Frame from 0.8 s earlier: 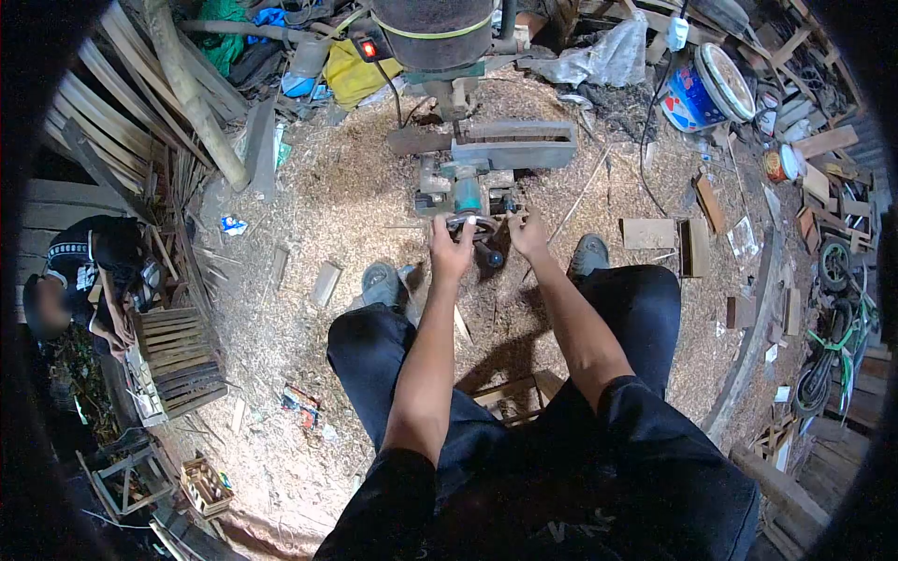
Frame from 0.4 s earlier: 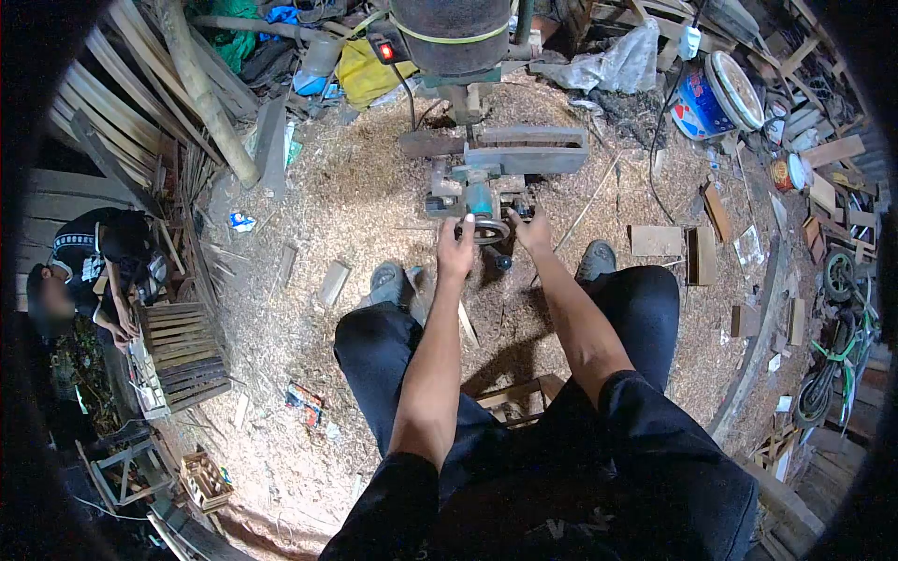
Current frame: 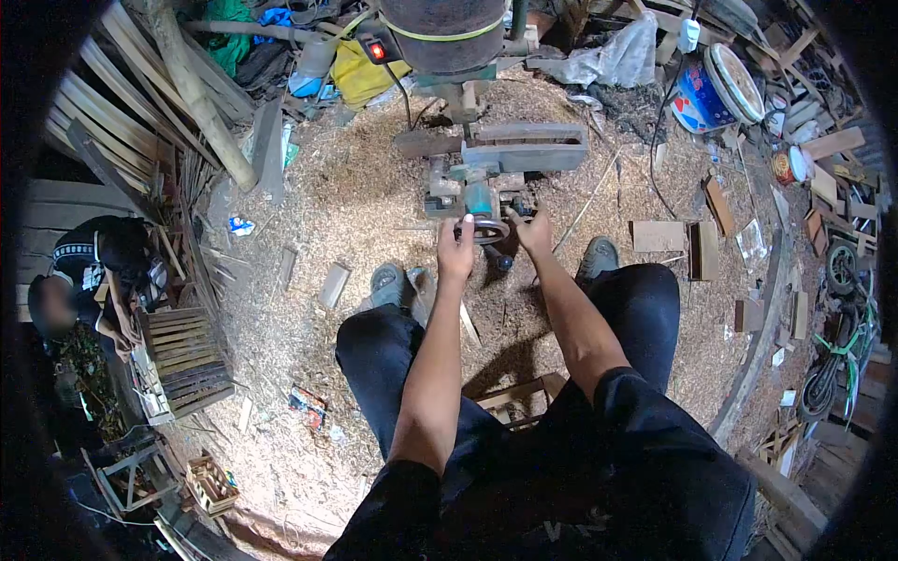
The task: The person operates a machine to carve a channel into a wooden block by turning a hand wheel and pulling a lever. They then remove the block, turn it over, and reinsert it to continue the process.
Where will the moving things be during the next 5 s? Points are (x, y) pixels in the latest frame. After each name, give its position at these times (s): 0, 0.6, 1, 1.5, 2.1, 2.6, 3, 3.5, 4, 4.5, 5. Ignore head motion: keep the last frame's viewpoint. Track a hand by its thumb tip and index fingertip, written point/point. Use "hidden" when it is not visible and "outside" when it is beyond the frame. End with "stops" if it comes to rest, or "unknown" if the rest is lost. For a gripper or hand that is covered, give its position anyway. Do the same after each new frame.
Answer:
teal lever with black grip: (519, 18) (519, 18) (519, 18) (519, 18) (519, 18) outside outside (555, 121) (536, 131) (527, 155) (530, 158)
left hand: (469, 218)/(464, 224) (467, 218)/(464, 224) (466, 218)/(465, 224) (467, 219)/(464, 226) outside outside outside outside (450, 126)/(413, 82) (481, 244)/(471, 214) (482, 254)/(468, 213)
right hand: (515, 204)/(531, 208) (522, 204)/(531, 206) (536, 204)/(534, 212) (534, 209)/(530, 219) outside unknown

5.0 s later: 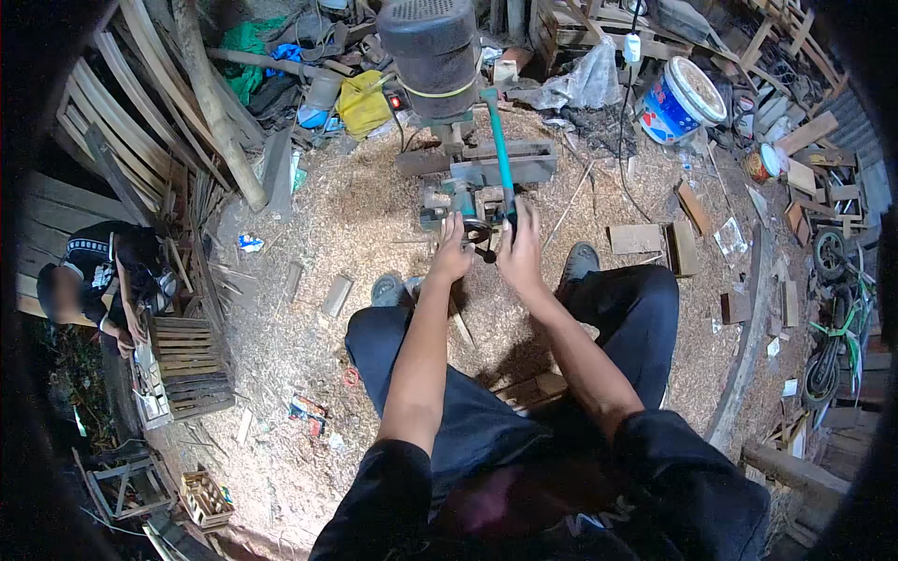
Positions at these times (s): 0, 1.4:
teal lever with black grip: (502, 160) (487, 41)
left hand: (469, 245)/(456, 212) (489, 256)/(457, 217)
right hand: (509, 220)/(520, 200) (496, 238)/(501, 231)

